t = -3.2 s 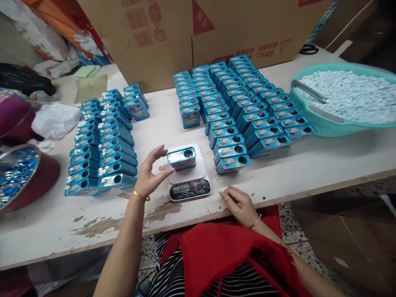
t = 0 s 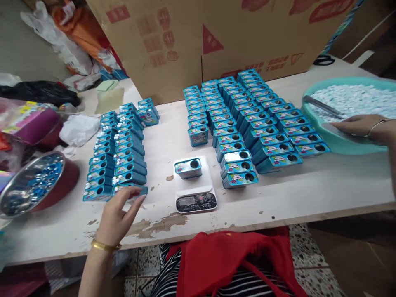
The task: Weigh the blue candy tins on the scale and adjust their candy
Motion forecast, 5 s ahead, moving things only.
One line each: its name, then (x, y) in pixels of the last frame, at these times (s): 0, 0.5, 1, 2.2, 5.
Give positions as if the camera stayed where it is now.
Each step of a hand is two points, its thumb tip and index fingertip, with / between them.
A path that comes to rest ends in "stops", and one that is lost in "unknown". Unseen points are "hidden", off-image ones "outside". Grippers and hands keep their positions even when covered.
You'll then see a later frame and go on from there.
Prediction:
handful of white candies: hidden hidden (345, 111) hidden (259, 116)
left hand: (146, 197)/(144, 192) (159, 195)/(158, 191) (162, 200)/(162, 197) (169, 207)/(170, 204) (165, 206)/(165, 200)

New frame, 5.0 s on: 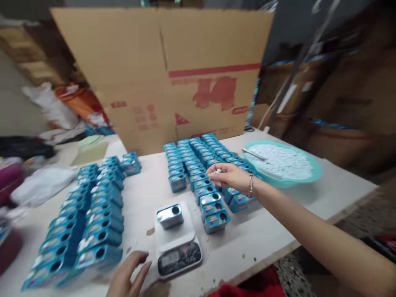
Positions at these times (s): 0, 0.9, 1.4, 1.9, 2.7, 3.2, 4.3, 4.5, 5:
blue candy tin: (170, 216) (170, 216) (170, 216) (170, 216) (170, 216) (174, 215) (180, 190) stops
handful of white candies: (217, 171) hidden hidden hidden (210, 226) (217, 258) (197, 255) (188, 250) (191, 250)
left hand: (148, 272)/(147, 265) (144, 286)/(145, 282) (152, 278)/(152, 276) (153, 277)/(153, 275) (190, 235)/(191, 238) (178, 219)/(173, 204) (130, 168)/(131, 165) (129, 169)/(130, 165) (132, 169)/(131, 168)
right hand: (207, 176)/(206, 175) (177, 213)/(173, 211) (178, 211)/(175, 209) (179, 208)/(181, 207) (197, 229)/(201, 233) (206, 259)/(208, 269) (187, 256)/(183, 244) (176, 250)/(175, 239) (179, 248)/(182, 242)

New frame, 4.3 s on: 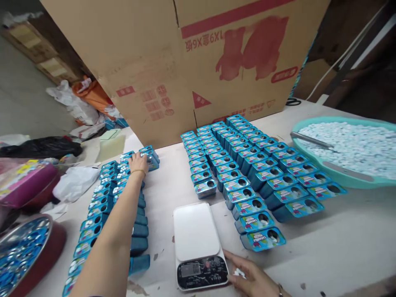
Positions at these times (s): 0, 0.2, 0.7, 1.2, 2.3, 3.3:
blue candy tin: (149, 162) (150, 163) (151, 166) (189, 216) (199, 236) (197, 239)
white digital scale: (198, 246) (198, 246) (198, 246) (198, 246) (207, 266) (204, 278)
handful of white candies: (239, 273) (227, 265) (230, 266) (227, 276) outside hidden
left hand: (149, 162)/(149, 158) (148, 163)/(149, 158) (151, 164)/(149, 163) (186, 219)/(185, 216) outside/(180, 282) (185, 275)/(186, 257)
right hand: (227, 277)/(217, 252) (212, 266)/(207, 245) (216, 267)/(216, 249) (213, 281)/(211, 256) outside/(233, 287) (202, 238)/(198, 232)

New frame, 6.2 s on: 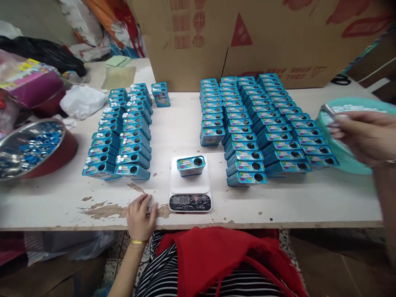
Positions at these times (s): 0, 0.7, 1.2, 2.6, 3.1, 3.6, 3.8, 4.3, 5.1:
blue candy tin: (191, 166) (191, 166) (191, 166) (205, 156) (213, 137) stops
blue candy tin: (161, 97) (161, 97) (161, 97) (161, 97) (161, 97) (161, 93) (169, 111) (193, 163) (177, 158)
white digital scale: (190, 184) (190, 184) (190, 184) (190, 184) (190, 184) (190, 184) (190, 184) (190, 184) (183, 180)
left hand: (155, 204)/(152, 196) (156, 204)/(152, 196) (156, 204)/(153, 196) (204, 160)/(206, 147) (200, 125)/(199, 111) (163, 93)/(162, 93) (171, 109)/(166, 110) (199, 161)/(195, 151) (162, 194)/(166, 192)
right hand: (312, 121)/(314, 122) (201, 159)/(199, 157) (211, 161)/(210, 161) (221, 204)/(217, 211) (221, 203)/(215, 212) (222, 196)/(217, 208) (222, 198)/(217, 208) (224, 201)/(216, 202) (204, 183)/(203, 183)

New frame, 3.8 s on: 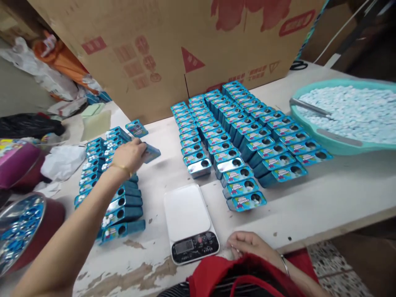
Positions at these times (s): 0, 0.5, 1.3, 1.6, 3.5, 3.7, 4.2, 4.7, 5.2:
blue candy tin: (149, 153) (186, 210) (170, 202) stops
white digital scale: (190, 221) (190, 221) (184, 223) stops
handful of white candies: hidden hidden hidden hidden hidden hidden (351, 105) (258, 145) hidden
left hand: (149, 154)/(145, 155) (188, 213)/(182, 199) (163, 254)/(169, 246) (159, 241)/(155, 223) unknown
right hand: (230, 241)/(229, 251) (233, 247)/(226, 242) (206, 226)/(205, 222) (176, 212)/(181, 214) (325, 105)/(335, 105) (305, 113)/(315, 111) (351, 92)/(346, 95) (250, 148)/(251, 149) (167, 212)/(164, 214)

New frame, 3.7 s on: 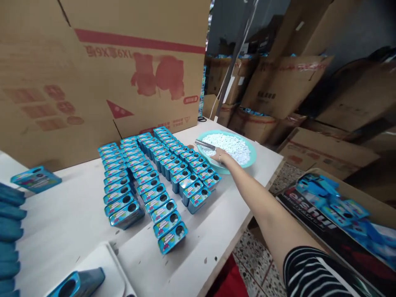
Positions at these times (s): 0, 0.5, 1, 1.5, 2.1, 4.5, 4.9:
blue candy tin: (36, 179) (36, 179) (36, 179) (36, 179) (36, 179) (49, 203) outside
handful of white candies: hidden (226, 150) (166, 190) hidden hidden hidden outside
right hand: (209, 156)/(214, 153) (223, 144)/(223, 145) (162, 193)/(162, 195) outside outside unknown

